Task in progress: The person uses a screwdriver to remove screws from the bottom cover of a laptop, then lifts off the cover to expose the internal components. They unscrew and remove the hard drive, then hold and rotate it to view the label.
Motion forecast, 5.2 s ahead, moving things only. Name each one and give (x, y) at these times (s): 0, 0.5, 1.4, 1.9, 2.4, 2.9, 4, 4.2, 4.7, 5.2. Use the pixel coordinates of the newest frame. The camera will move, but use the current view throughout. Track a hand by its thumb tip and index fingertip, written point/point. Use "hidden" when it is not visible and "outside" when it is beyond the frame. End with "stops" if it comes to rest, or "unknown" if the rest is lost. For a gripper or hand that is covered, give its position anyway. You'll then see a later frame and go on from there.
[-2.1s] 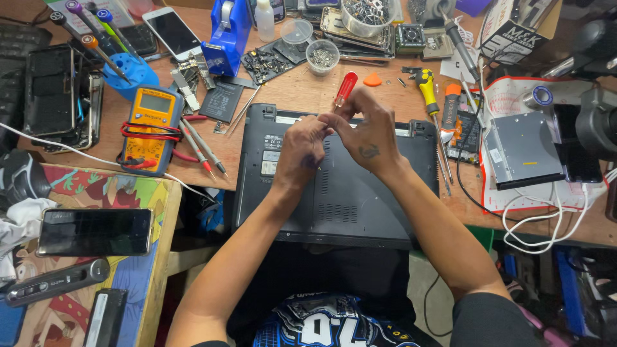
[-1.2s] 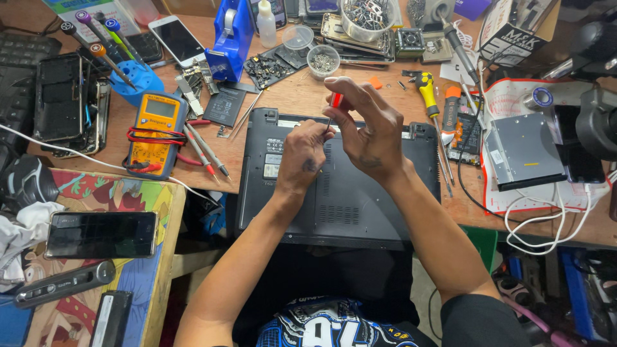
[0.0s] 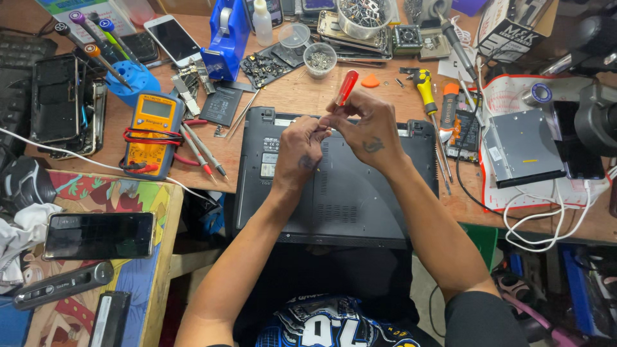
red-handled screwdriver: (342, 98) (338, 93) (338, 90) (348, 85) (368, 78) (432, 62) (384, 91) (351, 125) (339, 133) (339, 131)
left hand: (327, 128)/(327, 125) (331, 130)/(323, 126) (325, 129)/(325, 121) (323, 143)/(322, 135) (325, 139)/(321, 136) (347, 110)/(343, 107) (318, 136)/(323, 131) (309, 151)/(316, 146) stops
right hand: (323, 121)/(331, 108) (324, 116)/(323, 107) (325, 117)/(326, 105) (333, 111)/(335, 104) (351, 103)/(348, 90) (401, 76)/(406, 63) (365, 117)/(372, 102) (337, 146)/(343, 134) (325, 151)/(334, 139) (324, 150)/(333, 139)

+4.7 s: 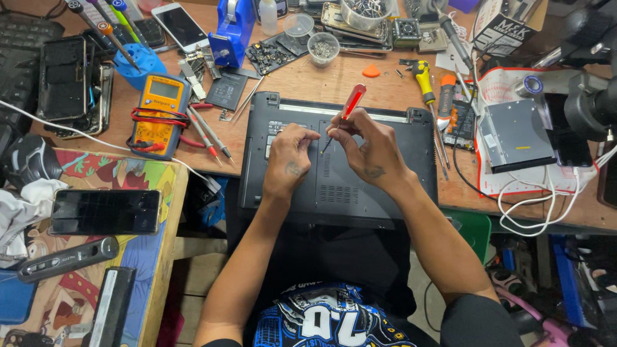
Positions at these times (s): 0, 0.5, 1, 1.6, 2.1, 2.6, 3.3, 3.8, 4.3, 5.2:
left hand: (310, 137)/(318, 134) (311, 137)/(320, 135) (326, 149)/(332, 140) (323, 146)/(329, 143) (325, 147)/(328, 146) (326, 147)/(323, 146) (328, 148)/(332, 141) (328, 146)/(330, 140) (326, 145)/(330, 137) (326, 157)/(324, 146)
right hand: (331, 133)/(339, 121) (330, 132)/(339, 121) (333, 135)/(333, 129) (330, 131)/(358, 87) (331, 124)/(341, 98) (332, 122)/(337, 87) (331, 134)/(334, 125) (328, 136)/(331, 123) (335, 129)/(333, 116) (338, 128)/(335, 111)

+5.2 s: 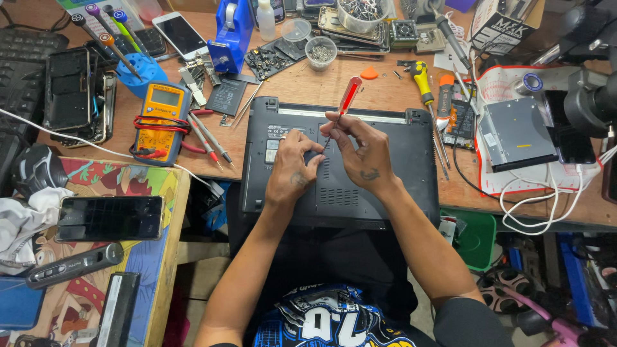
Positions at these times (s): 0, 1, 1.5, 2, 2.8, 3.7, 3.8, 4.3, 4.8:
red-handled screwdriver: (343, 108) (441, 92) (435, 94) (433, 91) (389, 166) (514, 183) (504, 174) (488, 163) (481, 155)
left hand: (324, 159)/(321, 148) (344, 108)/(341, 103) (351, 82)/(356, 79) (351, 73)/(357, 68) (297, 211)/(295, 198) (367, 213)/(367, 199) (376, 214)/(377, 198) (405, 194)/(407, 183) (459, 156)/(475, 141)
right hand: (333, 130)/(329, 113) (413, 106)/(419, 91) (410, 108)/(414, 95) (408, 105)/(412, 94) (363, 172)/(374, 159) (483, 185)/(494, 178) (477, 178)/(487, 171) (462, 169)/(474, 162) (458, 165)/(470, 165)

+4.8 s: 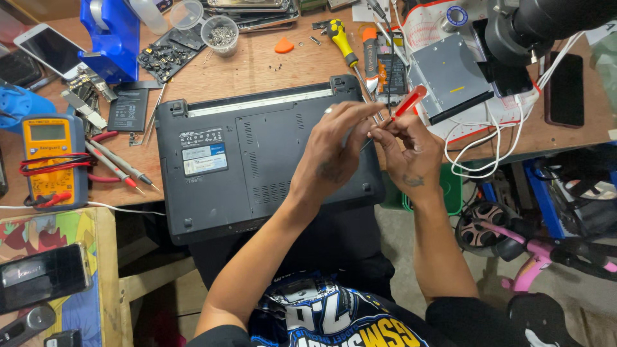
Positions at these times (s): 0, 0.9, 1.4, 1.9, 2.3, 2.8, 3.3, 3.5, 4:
red-handled screwdriver: (396, 114) (403, 110) (395, 115) (402, 112) (404, 109) (409, 112) (416, 116) (442, 112) (453, 110)
left hand: (367, 124)/(378, 105) (396, 124)/(407, 95) (395, 131)/(397, 110) (392, 130)/(383, 119) (355, 149)/(358, 139) (358, 153)/(361, 149) (361, 154)/(359, 151) (354, 153)/(356, 149) (362, 151)/(356, 149)
right hand: (376, 130)/(389, 127) (384, 139)/(382, 130) (382, 139)/(381, 138) (379, 137)/(383, 130) (380, 131)/(379, 122) (382, 133)/(382, 121) (380, 133)/(385, 120) (399, 124)/(404, 111) (409, 120)/(415, 108)

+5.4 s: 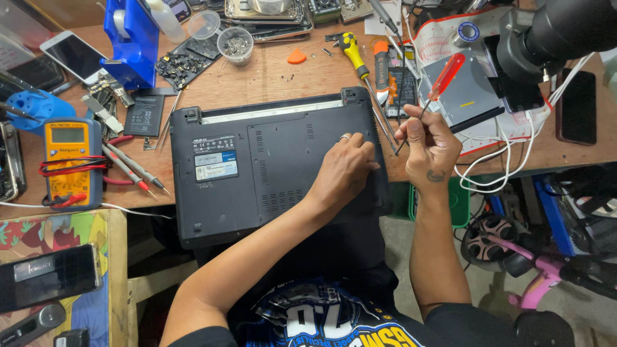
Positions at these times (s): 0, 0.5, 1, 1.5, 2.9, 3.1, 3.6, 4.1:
red-handled screwdriver: (432, 97) (429, 98) (428, 100) (425, 100) (403, 97) (385, 84) (354, 88) (340, 85)
left hand: (373, 164)/(366, 159) (370, 161)/(366, 159) (361, 166)/(367, 161) (372, 163)/(365, 157) (291, 72)/(288, 69) (306, 101)/(302, 93) (350, 220)/(350, 186) (346, 212)/(347, 194)
right hand: (410, 117)/(407, 108) (408, 119)/(405, 111) (408, 120)/(405, 111) (407, 120)/(403, 111) (390, 116)/(386, 114) (380, 109)/(381, 111) (354, 115)/(365, 97) (335, 104)/(360, 95)

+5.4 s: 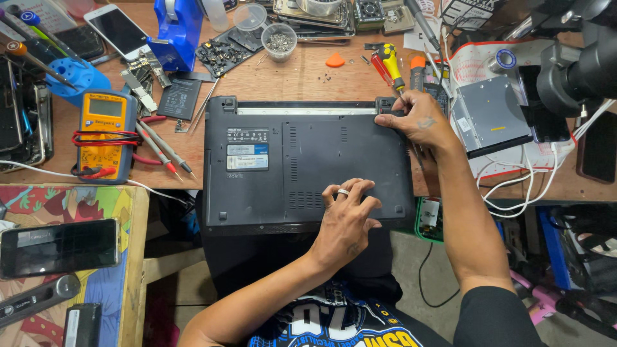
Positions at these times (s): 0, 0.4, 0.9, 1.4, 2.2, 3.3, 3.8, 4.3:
red-handled screwdriver: (392, 85) (393, 85) (397, 87) (396, 88) (410, 75) (446, 90) (494, 84) (524, 108)
black laptop bottom cover panel: (344, 167) (344, 167) (344, 167) (348, 168) (352, 168) (351, 167) (366, 129) (358, 122)
left hand: (373, 223)/(378, 207) (373, 221)/(377, 204) (304, 123)/(305, 119) (317, 123)/(304, 120) (319, 117)/(308, 118) (294, 115)/(293, 140) (282, 74)/(294, 97) (212, 142)/(236, 131)
right hand: (378, 123)/(398, 117) (380, 119)/(395, 114) (383, 119)/(398, 116) (382, 118)/(397, 116) (400, 102)/(400, 107) (417, 110)/(417, 112) (461, 112)/(454, 113) (492, 132)/(474, 127)

